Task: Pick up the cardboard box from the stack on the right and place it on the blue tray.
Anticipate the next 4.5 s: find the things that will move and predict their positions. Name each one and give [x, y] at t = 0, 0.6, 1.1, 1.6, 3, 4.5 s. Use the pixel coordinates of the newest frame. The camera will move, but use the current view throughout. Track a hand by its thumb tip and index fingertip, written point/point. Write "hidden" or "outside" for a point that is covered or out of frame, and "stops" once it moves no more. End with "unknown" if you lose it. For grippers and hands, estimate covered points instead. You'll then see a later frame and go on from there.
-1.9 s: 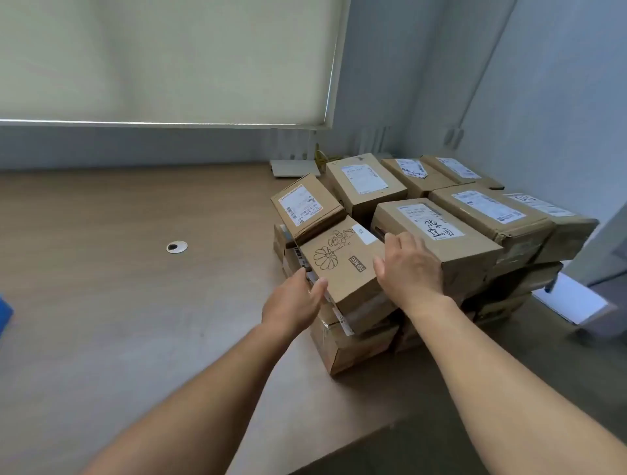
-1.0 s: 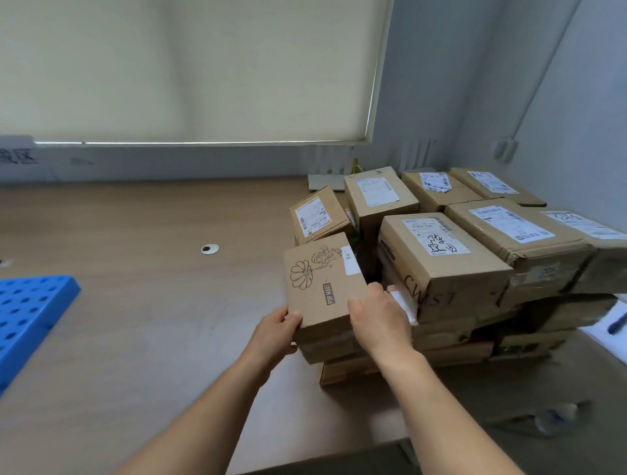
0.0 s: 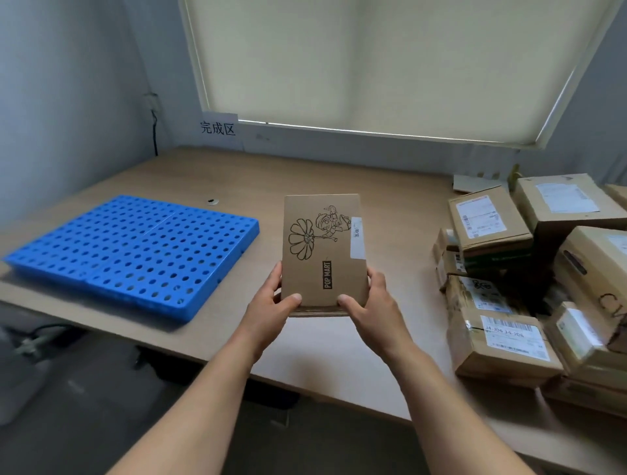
cardboard box with flower drawing: [324, 255] [69, 247] [7, 230] [31, 188] [47, 169] [51, 171]
left hand: [298, 292]/[289, 253] [86, 280]/[86, 257] [16, 262]/[13, 241] [43, 219]/[41, 204] [68, 217]/[82, 200] [68, 218]/[83, 208]
right hand: [340, 293]/[359, 262] [133, 278]/[163, 249] [60, 266]/[94, 236] [70, 222]/[95, 205] [91, 218]/[110, 205] [96, 219]/[110, 209]

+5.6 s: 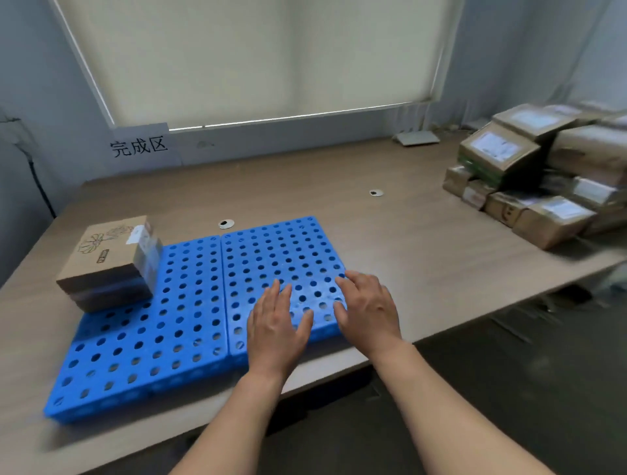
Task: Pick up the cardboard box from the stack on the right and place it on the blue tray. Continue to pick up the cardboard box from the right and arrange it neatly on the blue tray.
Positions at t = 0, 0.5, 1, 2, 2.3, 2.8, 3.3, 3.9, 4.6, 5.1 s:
cardboard box with green tape: [500, 157] [500, 157] [500, 157] [500, 157] [499, 151] [494, 154] [482, 152] [449, 166] [370, 216] [274, 282]
left hand: [308, 306]/[285, 276] [476, 295]/[453, 258] [527, 235]/[507, 211] [520, 162]/[497, 154] [512, 153]/[498, 156] [505, 162]/[494, 158] [497, 169]/[489, 151] [476, 183]/[452, 168] [400, 248]/[367, 233] [305, 329]/[276, 319]
right hand: [337, 320]/[339, 291] [493, 316]/[506, 291] [542, 257]/[551, 239] [548, 154]/[552, 145] [538, 146]/[541, 140] [531, 150]/[530, 149] [516, 160]/[512, 149] [485, 179]/[478, 163] [416, 232]/[404, 208] [325, 293]/[308, 269]

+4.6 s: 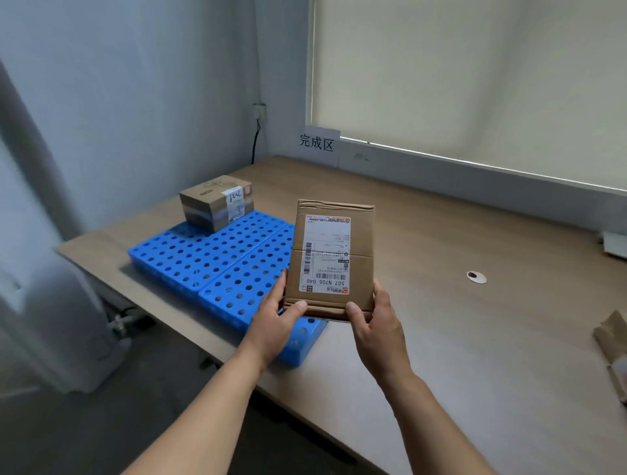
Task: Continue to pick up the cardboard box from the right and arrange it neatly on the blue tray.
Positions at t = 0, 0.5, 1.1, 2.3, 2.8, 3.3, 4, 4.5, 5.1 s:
cardboard box with green tape: [330, 261] [217, 255] [173, 238] [185, 242] [189, 240] [190, 241] [184, 236] stops
left hand: [304, 299]/[293, 266] [182, 291]/[176, 271] [141, 252]/[138, 237] [119, 251]/[136, 232] [122, 248]/[140, 235] [126, 248]/[141, 235] [119, 254]/[120, 242] [162, 266]/[172, 253] [279, 348]/[294, 300]
right hand: [350, 304]/[367, 276] [226, 285]/[241, 263] [176, 252]/[198, 239] [144, 263]/[169, 247] [147, 263]/[167, 252] [151, 261]/[168, 250] [156, 262]/[179, 246] [189, 294]/[201, 279] [296, 383]/[325, 364]

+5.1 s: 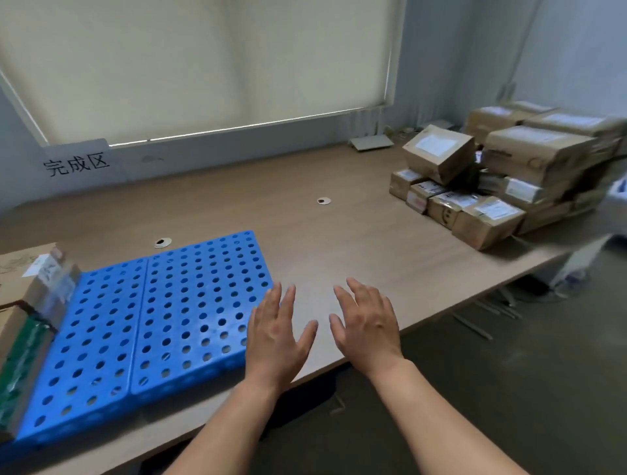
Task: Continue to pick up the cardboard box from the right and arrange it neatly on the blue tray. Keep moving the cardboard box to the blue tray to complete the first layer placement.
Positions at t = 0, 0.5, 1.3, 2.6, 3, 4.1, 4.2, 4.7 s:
cardboard box with plain white label: [439, 153] [439, 153] [439, 153] [437, 136] [419, 145] [278, 223] [263, 233] [201, 259]
left hand: [314, 314]/[287, 276] [418, 258]/[396, 229] [439, 181]/[421, 166] [439, 149]/[431, 139] [423, 165]/[404, 151] [287, 258]/[258, 244] [270, 269]/[241, 256] [196, 289]/[166, 281]
right hand: [334, 330]/[341, 297] [432, 276]/[443, 252] [463, 198]/[467, 188] [464, 136]/[463, 139] [447, 156]/[444, 152] [320, 238]/[315, 227] [305, 246]/[302, 235] [233, 270]/[234, 255]

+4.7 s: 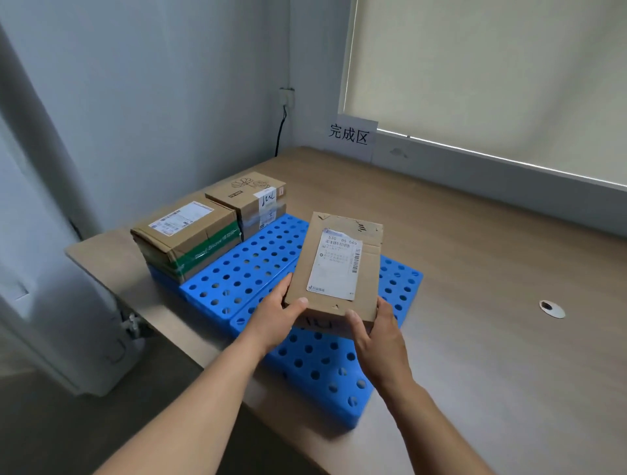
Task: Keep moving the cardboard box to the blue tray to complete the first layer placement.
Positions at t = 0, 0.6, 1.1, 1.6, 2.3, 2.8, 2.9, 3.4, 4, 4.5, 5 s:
cardboard box with plain white label: [336, 271] [323, 259] [309, 236] [289, 221] stops
left hand: [306, 296]/[296, 268] [296, 265]/[296, 246] [257, 202]/[262, 187] [244, 202]/[252, 194] [242, 204]/[251, 195] [255, 188]/[263, 178] [260, 191]/[271, 183] [302, 256]/[317, 232] outside/[536, 419] outside outside
right hand: [347, 308]/[365, 293] [330, 274]/[347, 270] [306, 246]/[321, 245] [281, 225]/[296, 226] [274, 223]/[289, 225] [281, 211]/[305, 204] [285, 212]/[308, 204] [322, 279]/[341, 277] outside outside outside

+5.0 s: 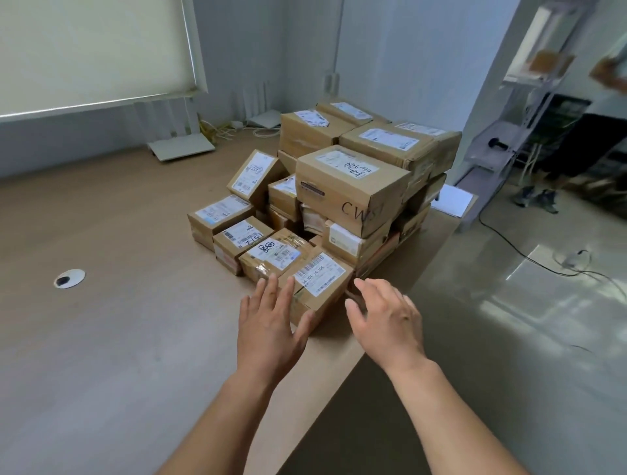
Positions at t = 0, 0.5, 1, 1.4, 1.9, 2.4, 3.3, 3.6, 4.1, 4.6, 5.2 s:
CWST cardboard box with handwritten label: [352, 188] [352, 188] [356, 184] [348, 189] [316, 186] [269, 219] outside hidden hidden hidden hidden
left hand: [311, 302]/[288, 265] [341, 232]/[316, 209] [363, 185]/[336, 191] [353, 191]/[345, 194] [334, 221]/[318, 199] [299, 280]/[273, 249] unknown
right hand: [350, 308]/[358, 288] [399, 218]/[405, 204] [404, 181]/[407, 174] [395, 176]/[381, 182] [371, 199]/[361, 179] [342, 242]/[327, 208] outside unknown

